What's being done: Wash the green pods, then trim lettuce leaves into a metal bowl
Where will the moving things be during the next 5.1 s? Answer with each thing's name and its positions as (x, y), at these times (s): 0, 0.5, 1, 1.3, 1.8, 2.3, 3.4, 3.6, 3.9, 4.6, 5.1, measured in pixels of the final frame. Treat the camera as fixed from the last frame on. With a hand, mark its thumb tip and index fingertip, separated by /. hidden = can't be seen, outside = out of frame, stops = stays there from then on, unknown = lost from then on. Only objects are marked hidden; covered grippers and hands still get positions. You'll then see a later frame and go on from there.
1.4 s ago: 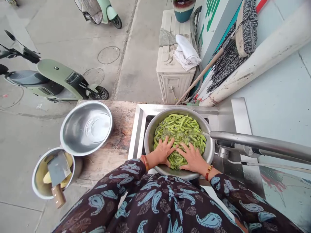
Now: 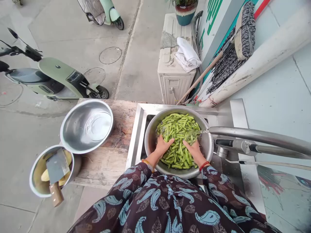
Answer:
left hand: (173, 140)/(164, 132) (171, 141)/(172, 136) (178, 133)/(175, 129) (169, 138)/(171, 132) (181, 133)/(177, 126) (175, 127)/(173, 117) (179, 131)/(175, 123) (175, 126)/(173, 125) (170, 129)/(165, 122) (172, 120)/(174, 122) (179, 122)/(177, 128)
right hand: (186, 141)/(192, 135) (185, 150)/(185, 138) (177, 136)/(180, 130) (192, 139)/(188, 131) (181, 134)/(183, 128) (185, 127)/(187, 120) (178, 131)/(180, 125) (186, 128)/(183, 128) (190, 129)/(192, 123) (191, 125)/(188, 124) (182, 126)/(181, 126)

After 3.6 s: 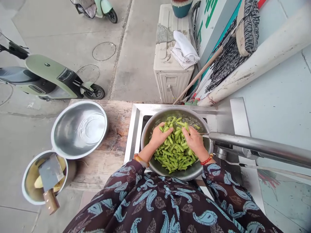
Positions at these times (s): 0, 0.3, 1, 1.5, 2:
left hand: (172, 128)/(170, 127) (167, 131)/(162, 124) (169, 122)/(171, 123) (177, 123)/(175, 130) (178, 144)/(170, 126)
right hand: (184, 131)/(181, 129) (188, 131)/(190, 123) (189, 126)/(186, 125) (179, 128)/(179, 127) (177, 138)/(181, 131)

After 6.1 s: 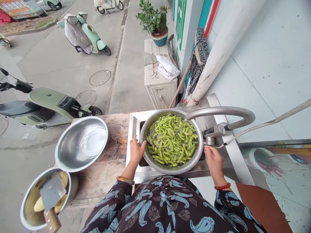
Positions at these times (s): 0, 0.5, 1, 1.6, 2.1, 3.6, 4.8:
large steel bowl of green pods: (172, 141) (166, 142) (161, 144) stops
pile of green pods: (172, 139) (169, 140) (160, 141) (161, 141) (161, 141) (163, 141) (164, 140)
right hand: (207, 148)/(204, 146) (193, 152)/(192, 149) (197, 143)/(196, 140) (191, 140)/(191, 136) (177, 132)/(182, 120) (172, 135)/(174, 123) (172, 135)/(175, 123)

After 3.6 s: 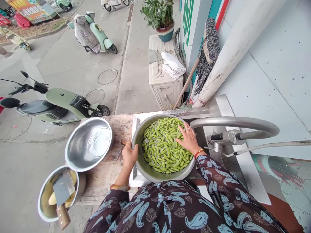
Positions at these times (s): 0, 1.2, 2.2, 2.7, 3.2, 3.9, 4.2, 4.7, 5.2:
left hand: (137, 144)/(134, 148) (137, 144)/(135, 147) (139, 143)/(136, 146) (139, 143)/(137, 145) (140, 143)/(137, 144) (141, 141)/(139, 144) (143, 141)/(140, 143) (144, 141)/(141, 144) (147, 141)/(143, 144)

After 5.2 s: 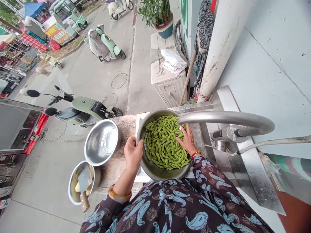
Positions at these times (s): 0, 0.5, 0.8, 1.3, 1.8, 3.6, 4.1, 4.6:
large steel bowl of green pods: (165, 145) (166, 145) (166, 145) (168, 145) (170, 145) (140, 148) (138, 150) (137, 151)
pile of green pods: (166, 142) (167, 142) (167, 142) (168, 143) (169, 143) (144, 146) (140, 147) (140, 148)
left hand: (142, 140)/(138, 143) (144, 140)/(140, 143) (145, 140)/(141, 142) (147, 139)/(144, 142) (150, 139)/(146, 142) (119, 143)/(119, 148) (115, 143)/(111, 148) (115, 145)/(112, 150)

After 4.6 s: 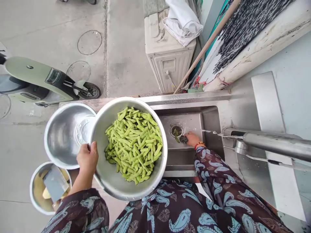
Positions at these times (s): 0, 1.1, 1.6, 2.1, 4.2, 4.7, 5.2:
large steel bowl of green pods: (129, 149) (127, 151) (128, 149) (128, 148) (171, 143) (180, 154) (175, 147)
pile of green pods: (134, 145) (132, 146) (133, 145) (133, 144) (170, 143) (179, 153) (175, 145)
steel wool scrubber: (183, 139) (198, 142) (198, 142) (198, 142) hidden hidden hidden
small clump of green pod scraps: (175, 132) (170, 131) (181, 137) (180, 138) hidden hidden hidden
left hand: (96, 144)/(90, 152) (93, 145)/(90, 153) (94, 145)/(91, 153) (93, 146)/(89, 154) (139, 151)/(127, 139) unknown
right hand: (188, 143)/(185, 137) (169, 132)/(169, 129) (180, 134)/(178, 133) (183, 137)/(180, 136) (227, 159)/(220, 148) (219, 158)/(211, 148) (208, 150)/(208, 136)

